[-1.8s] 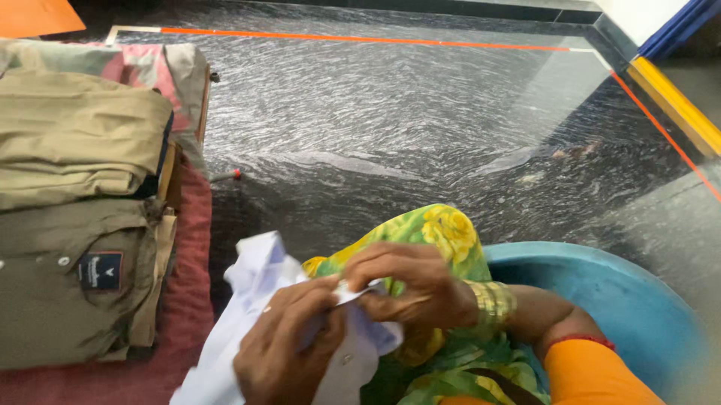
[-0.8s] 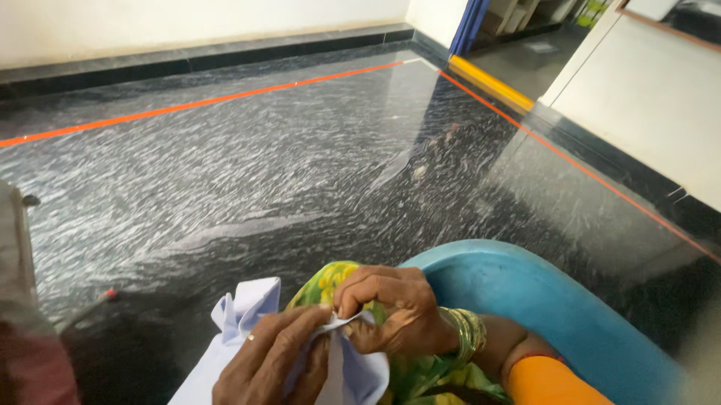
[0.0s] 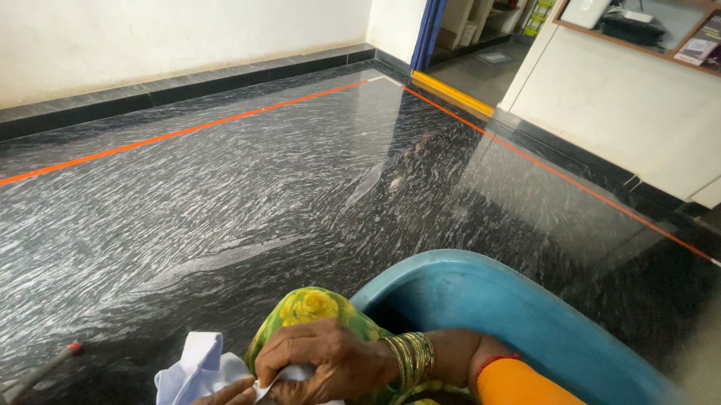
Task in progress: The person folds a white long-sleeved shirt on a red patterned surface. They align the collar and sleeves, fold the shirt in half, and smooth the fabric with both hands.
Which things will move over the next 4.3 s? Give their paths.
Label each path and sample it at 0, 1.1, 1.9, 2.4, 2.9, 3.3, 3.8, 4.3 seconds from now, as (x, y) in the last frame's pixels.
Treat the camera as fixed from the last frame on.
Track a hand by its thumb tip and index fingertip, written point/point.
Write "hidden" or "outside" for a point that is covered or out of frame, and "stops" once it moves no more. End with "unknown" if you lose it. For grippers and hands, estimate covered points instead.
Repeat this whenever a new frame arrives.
white long-sleeved shirt: (205, 377) outside hidden hidden outside outside hidden hidden
left hand: (246, 390)/(249, 381) outside unknown
right hand: (273, 394)/(272, 382) outside unknown

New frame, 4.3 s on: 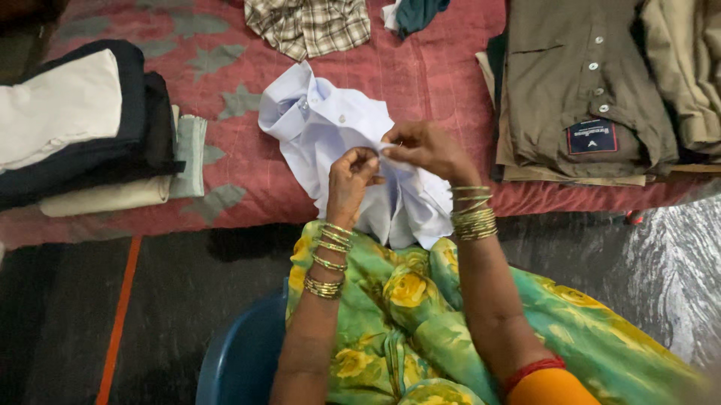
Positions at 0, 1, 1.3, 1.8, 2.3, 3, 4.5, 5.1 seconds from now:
white long-sleeved shirt: (349, 144) (354, 144) (355, 145) (349, 149) (346, 146) (356, 153) (343, 179) (345, 169)
left hand: (375, 160)/(378, 158) (376, 160)/(373, 157) (378, 165)/(375, 158) (371, 161)/(374, 160) (368, 162)/(368, 159) (368, 160)/(385, 126) (370, 153)/(369, 147) (376, 152)/(370, 145)
right hand: (389, 155)/(387, 149) (383, 155)/(382, 151) (384, 154)/(384, 150) (382, 162)/(379, 157) (377, 170)/(378, 155) (374, 169)/(378, 152) (383, 154)/(385, 149) (386, 151)/(388, 147)

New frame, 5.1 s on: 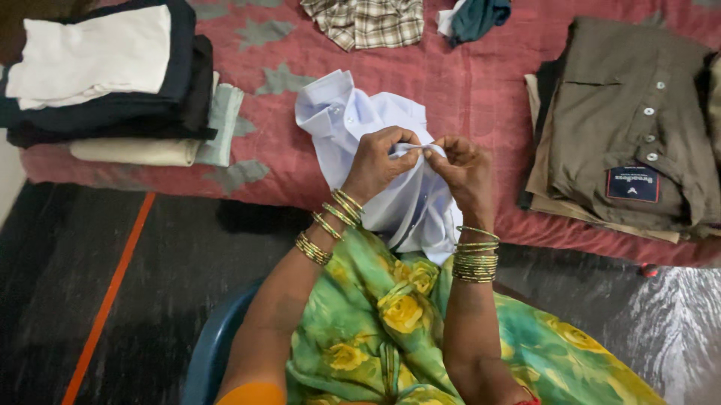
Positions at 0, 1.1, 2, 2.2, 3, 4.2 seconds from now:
white long-sleeved shirt: (383, 163) (388, 148) (382, 145) (381, 145) (407, 151) (411, 153)
left hand: (418, 151)/(414, 144) (433, 147)/(429, 140) (431, 154)/(430, 131) (422, 153)/(427, 142) (397, 69)/(408, 58) (409, 151)/(400, 146)
right hand: (427, 152)/(430, 149) (436, 153)/(437, 144) (438, 159)/(440, 148) (433, 161)/(435, 149) (492, 146)/(503, 136) (475, 145)/(471, 144)

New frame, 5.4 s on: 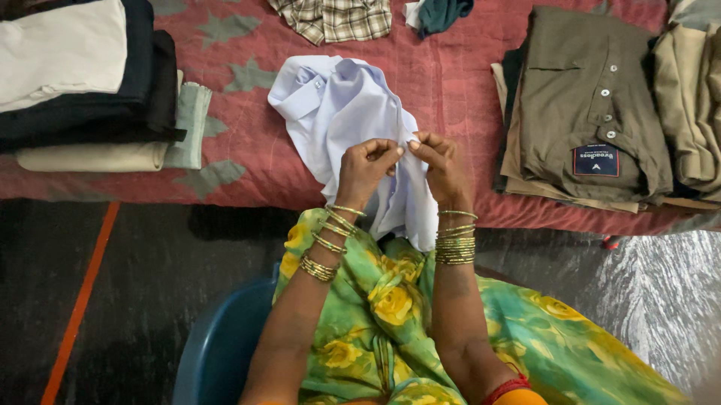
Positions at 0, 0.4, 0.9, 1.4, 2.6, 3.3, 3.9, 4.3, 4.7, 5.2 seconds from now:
white long-sleeved shirt: (358, 135) (355, 133) (356, 131) (358, 129) (360, 127) (367, 138) (356, 154) (356, 155) (349, 149) (349, 147)
left hand: (401, 152)/(401, 152) (394, 158)/(399, 142) (390, 155)/(390, 149) (391, 157)/(390, 151) (380, 148)/(386, 135) (399, 155)/(396, 146) (398, 150)/(393, 145) (404, 146)/(400, 141) (407, 141)/(400, 130) (410, 142)/(400, 134)
right hand: (414, 144)/(408, 143) (413, 145)/(418, 139) (399, 151)/(404, 143) (400, 154)/(402, 149) (388, 164)/(391, 150) (405, 160)/(410, 149) (406, 153)/(410, 146) (412, 147)/(416, 141) stops

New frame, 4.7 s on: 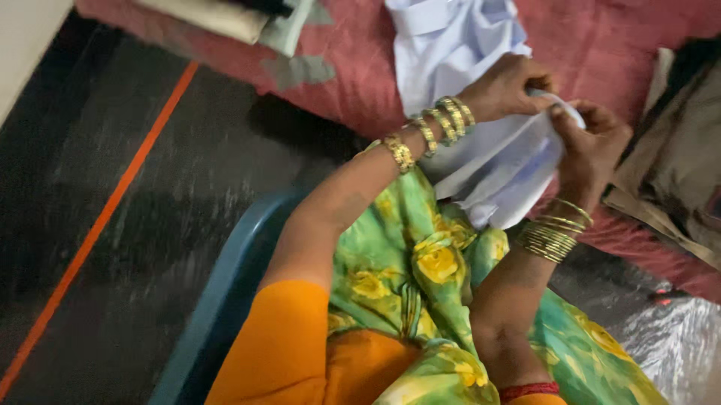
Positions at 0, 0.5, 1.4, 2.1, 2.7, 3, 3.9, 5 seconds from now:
white long-sleeved shirt: (473, 96) (472, 94) (479, 85) (493, 105) (498, 106) (493, 98) (487, 98) (491, 94)
left hand: (547, 108)/(543, 92) (548, 111)/(539, 97) (536, 106)/(540, 102) (535, 86)/(540, 86) (507, 158)/(510, 149) (523, 158)/(516, 156) (533, 144)/(526, 143) (536, 134)/(535, 135)
right hand: (556, 113)/(561, 110) (551, 114)/(555, 111) (541, 126)/(548, 115) (560, 149)/(566, 139) (587, 146)/(581, 140) (576, 155)/(572, 140) (562, 154)/(561, 150) (551, 132)/(544, 128)

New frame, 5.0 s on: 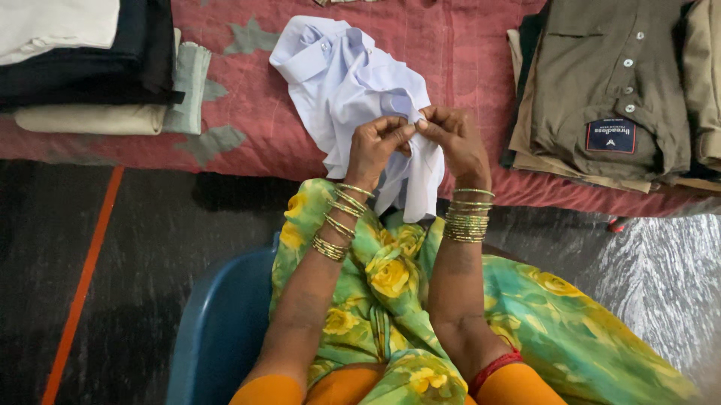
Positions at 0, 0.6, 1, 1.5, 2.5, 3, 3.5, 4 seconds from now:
left hand: (410, 128)/(411, 129) (409, 130)/(408, 125) (410, 129)/(408, 125) (402, 129)/(404, 128) (405, 137)/(402, 128) (419, 141)/(415, 118) (413, 135)/(407, 128) (417, 128)/(412, 117)
right hand: (418, 124)/(413, 122) (418, 124)/(423, 117) (420, 125)/(421, 121) (414, 135)/(418, 123) (412, 144)/(414, 128) (420, 143)/(420, 129) (422, 139)/(423, 127) (425, 128)/(425, 121)

